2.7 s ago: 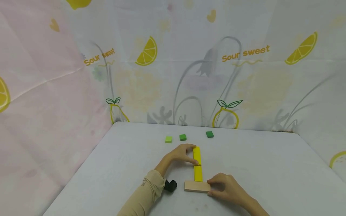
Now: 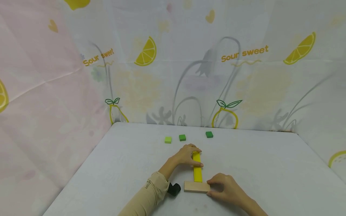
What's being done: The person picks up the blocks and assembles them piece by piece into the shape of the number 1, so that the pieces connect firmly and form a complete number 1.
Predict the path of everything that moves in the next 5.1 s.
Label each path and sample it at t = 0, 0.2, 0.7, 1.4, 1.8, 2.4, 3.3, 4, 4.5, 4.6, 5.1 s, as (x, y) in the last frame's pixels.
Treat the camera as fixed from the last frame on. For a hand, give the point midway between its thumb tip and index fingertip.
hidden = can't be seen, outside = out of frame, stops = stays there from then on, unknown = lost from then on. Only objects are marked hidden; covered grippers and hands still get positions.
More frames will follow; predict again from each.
left hand: (199, 160) (199, 160) (196, 158) (193, 158) (192, 157) (192, 157) (192, 158) (192, 158) (191, 157) (189, 157) (184, 164)

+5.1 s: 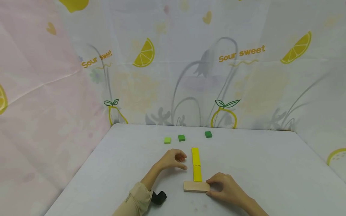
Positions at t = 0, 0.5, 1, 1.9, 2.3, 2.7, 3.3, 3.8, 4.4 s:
left hand: (184, 164) (181, 169) (182, 180) (184, 189) (186, 188) (188, 188) (189, 188) (188, 188) (186, 188)

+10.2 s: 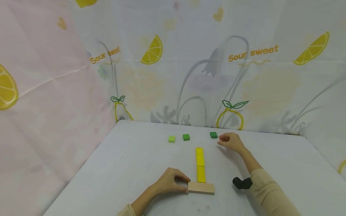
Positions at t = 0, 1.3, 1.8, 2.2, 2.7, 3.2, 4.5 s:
dark green cube: (214, 135) (214, 135) (213, 135) (213, 135) (207, 138) (203, 141) (200, 145)
right hand: (216, 141) (213, 134) (210, 134) (211, 135) (205, 138) (202, 142) (200, 145)

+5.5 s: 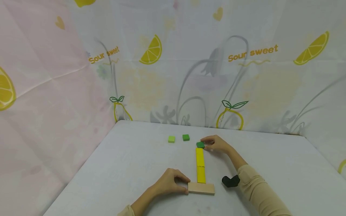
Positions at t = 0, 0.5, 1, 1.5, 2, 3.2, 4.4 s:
left hand: (187, 188) (187, 188) (187, 188) (187, 188) (187, 188) (181, 167) (182, 144)

